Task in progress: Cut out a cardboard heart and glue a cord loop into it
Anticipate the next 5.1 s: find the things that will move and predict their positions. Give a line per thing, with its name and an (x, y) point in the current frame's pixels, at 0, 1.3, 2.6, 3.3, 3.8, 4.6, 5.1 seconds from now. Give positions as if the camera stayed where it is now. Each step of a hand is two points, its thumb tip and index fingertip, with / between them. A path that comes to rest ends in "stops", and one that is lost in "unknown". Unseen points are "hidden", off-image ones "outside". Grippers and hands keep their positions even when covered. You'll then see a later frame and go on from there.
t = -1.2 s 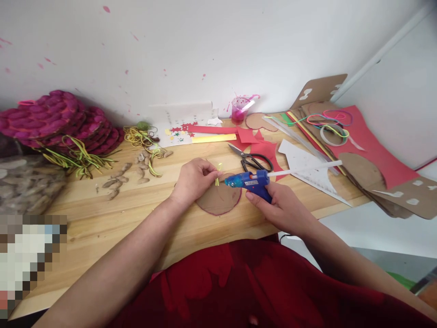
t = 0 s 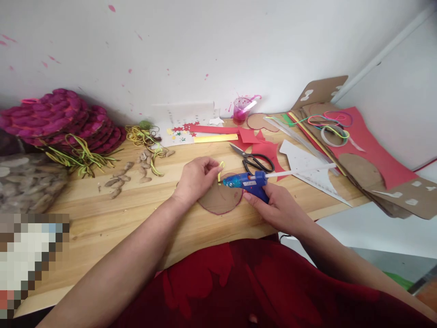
blue hot glue gun: (251, 183) (250, 180) (247, 181) (250, 178) (248, 178) (252, 178) (253, 174)
left hand: (220, 167)/(218, 168) (215, 196)/(222, 165) stops
right hand: (246, 193)/(256, 201) (245, 191)/(252, 198) (241, 192)/(249, 198) (242, 188)/(252, 197) (240, 187)/(252, 197) (246, 186)/(253, 194) (247, 179)/(251, 186)

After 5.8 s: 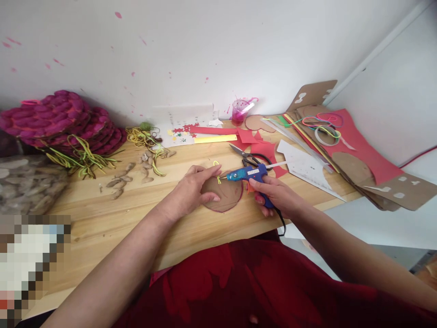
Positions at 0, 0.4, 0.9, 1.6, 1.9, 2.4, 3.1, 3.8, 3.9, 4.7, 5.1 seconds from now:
blue hot glue gun: (253, 174) (254, 176) (254, 178) (255, 176) (253, 178) (253, 176) (260, 208) (258, 209) (258, 209) (259, 211) (275, 196)
left hand: (218, 196)/(223, 165) (219, 196)/(223, 165) (218, 196)/(222, 166) (218, 196)/(222, 167) (218, 196)/(223, 167) (219, 196)/(224, 166) (220, 207)/(223, 173) (219, 205)/(221, 174) (219, 205)/(221, 174) (218, 204)/(220, 174) (179, 178)/(179, 180)
right hand: (248, 180)/(255, 188) (248, 182)/(256, 191) (249, 185)/(256, 193) (250, 183)/(257, 191) (248, 184)/(255, 191) (245, 184)/(253, 191) (256, 219)/(272, 234) (253, 218)/(269, 231) (253, 218)/(269, 231) (255, 222)/(271, 235) (270, 207)/(261, 209)

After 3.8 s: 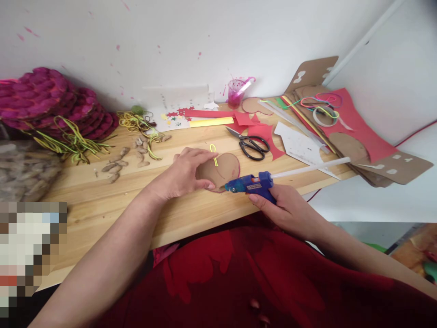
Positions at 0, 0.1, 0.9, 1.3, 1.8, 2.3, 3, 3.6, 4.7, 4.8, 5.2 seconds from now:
blue hot glue gun: (255, 186) (255, 186) (256, 188) (272, 173) (268, 161) (229, 152) (231, 155) (246, 151) (227, 165) (224, 165) (215, 168)
yellow and brown cord tassel: hidden hidden hidden (168, 178) (179, 167) (222, 202) (221, 201) (229, 210) (228, 201) (226, 200) (223, 196)
left hand: (216, 185)/(218, 156) (216, 186)/(218, 156) (215, 185)/(217, 156) (175, 159)/(175, 161) (174, 168)/(173, 172) (217, 198)/(207, 200) (212, 213)/(219, 207) (222, 214)/(228, 209) (219, 211)/(226, 204) (219, 211)/(225, 204) (217, 209)/(222, 202)
right hand: (250, 194)/(266, 206) (250, 194)/(266, 206) (252, 197)/(268, 210) (266, 182)/(258, 187) (260, 178)/(263, 179) (215, 179)/(213, 168) (229, 181)/(225, 164) (238, 171)/(239, 164) (229, 187)/(227, 174) (227, 184)/(223, 171) (220, 181)/(215, 171)

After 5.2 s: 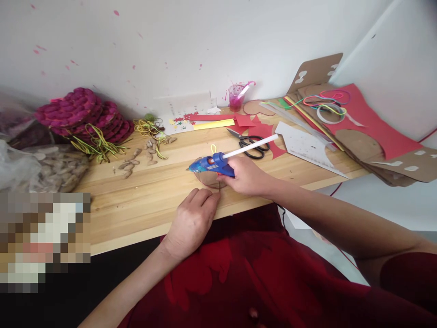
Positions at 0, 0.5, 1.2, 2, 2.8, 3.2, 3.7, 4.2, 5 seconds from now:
blue hot glue gun: (214, 165) (213, 165) (228, 134) (262, 181) (253, 179) (252, 177) (255, 177) (255, 178) (252, 176)
yellow and brown cord tassel: (220, 190) (219, 189) (219, 191) (213, 205) stops
left hand: (215, 203)/(220, 197) (215, 202)/(220, 197) (221, 206)/(217, 198) (219, 194)/(226, 168) (220, 195)/(225, 169) (220, 196)/(225, 167) stops
right hand: (218, 177)/(214, 168) (216, 177)/(212, 165) (220, 148)/(224, 144) (258, 190)/(263, 199) (246, 187)/(256, 198) (245, 185)/(253, 193) (247, 185)/(256, 194) (247, 186)/(258, 195) (245, 185)/(253, 192)

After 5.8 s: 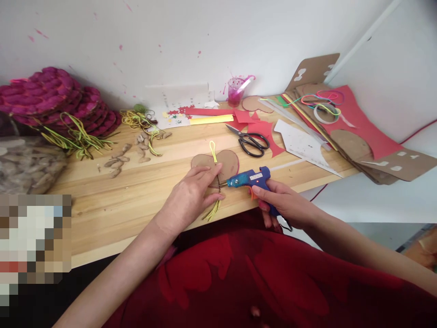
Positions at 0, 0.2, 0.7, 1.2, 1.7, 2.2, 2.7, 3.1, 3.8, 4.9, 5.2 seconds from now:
blue hot glue gun: (255, 179) (257, 175) (256, 179) (257, 180) (256, 178) (257, 176) (256, 179) (254, 179) (250, 177) (247, 170) (253, 173)
left hand: (220, 195)/(223, 165) (221, 196)/(224, 165) (220, 196)/(223, 166) (220, 195)/(223, 166) (221, 196)/(223, 166) (220, 196)/(223, 164) (221, 194)/(219, 162) (221, 195)/(216, 177) stops
right hand: (249, 187)/(257, 195) (250, 184)/(256, 192) (250, 185)/(258, 194) (252, 188)/(261, 199) (251, 185)/(259, 195) (252, 180)/(251, 191) (249, 189)/(262, 205) (250, 187)/(262, 201) (246, 185)/(256, 193) (245, 178)/(258, 188) (248, 179)/(256, 191)

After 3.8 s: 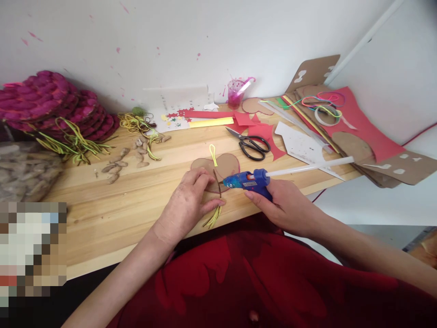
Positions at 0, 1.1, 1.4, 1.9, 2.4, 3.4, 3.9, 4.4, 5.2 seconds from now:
blue hot glue gun: (251, 182) (248, 176) (254, 178) (254, 173) (254, 171) (252, 171) (255, 163) (252, 164) (256, 172)
right hand: (247, 191)/(257, 198) (246, 183)/(260, 193) (249, 185)/(258, 197) (250, 177)/(258, 190) (249, 175)/(254, 187) (246, 175)/(254, 185) (248, 168)/(254, 179) (244, 170)/(251, 179) (250, 179)/(259, 188)

